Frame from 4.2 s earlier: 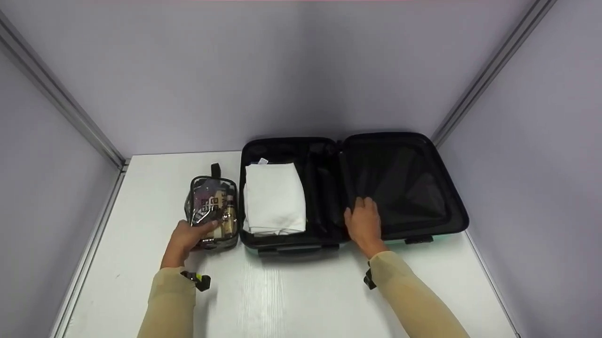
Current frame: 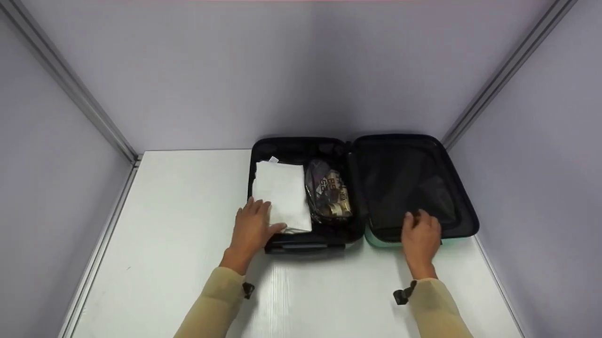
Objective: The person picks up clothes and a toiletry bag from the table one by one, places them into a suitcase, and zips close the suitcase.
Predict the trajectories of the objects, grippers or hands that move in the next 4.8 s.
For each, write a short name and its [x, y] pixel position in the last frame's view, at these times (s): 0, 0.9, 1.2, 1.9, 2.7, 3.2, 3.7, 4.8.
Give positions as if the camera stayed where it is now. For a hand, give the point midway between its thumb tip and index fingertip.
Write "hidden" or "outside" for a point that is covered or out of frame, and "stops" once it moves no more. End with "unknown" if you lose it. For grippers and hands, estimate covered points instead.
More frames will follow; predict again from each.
mint green hard-shell suitcase: [358, 192] [358, 192] [358, 192] [361, 190] [363, 184] [362, 179] [357, 177] [345, 174]
right hand: [414, 212] [434, 233] [429, 228] [443, 223] [445, 207] [437, 201] [421, 196] [396, 193]

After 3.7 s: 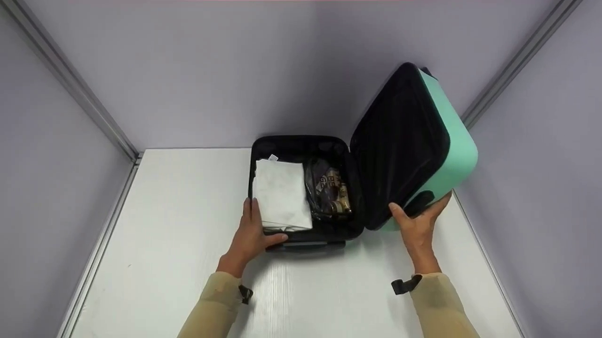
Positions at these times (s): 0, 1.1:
right hand: [420, 193] [396, 191]

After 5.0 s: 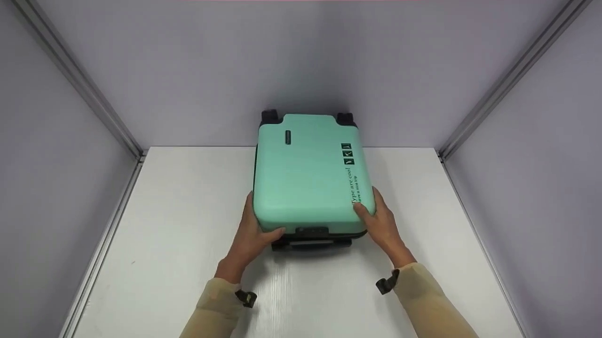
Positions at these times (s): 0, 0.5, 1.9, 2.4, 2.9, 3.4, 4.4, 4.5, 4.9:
left hand: [271, 207] [298, 208] [309, 204] stops
right hand: [363, 193] [366, 198] [369, 207] [373, 211] [374, 222] [370, 233] [358, 245] stops

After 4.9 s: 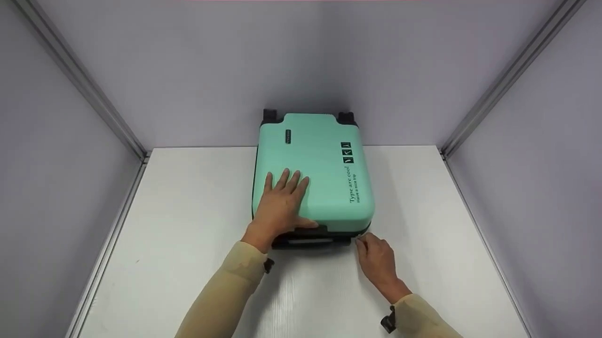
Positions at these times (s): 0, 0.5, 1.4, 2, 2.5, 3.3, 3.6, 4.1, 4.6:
right hand: [357, 244] [348, 245] [346, 247] [338, 249] [326, 250] [296, 249] [291, 252] stops

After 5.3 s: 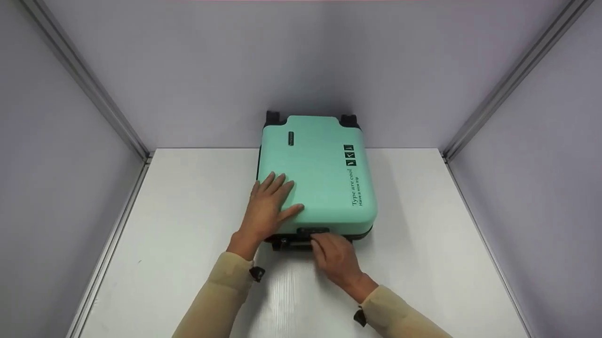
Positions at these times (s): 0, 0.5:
left hand: [295, 194] [273, 188]
right hand: [310, 238] [361, 198]

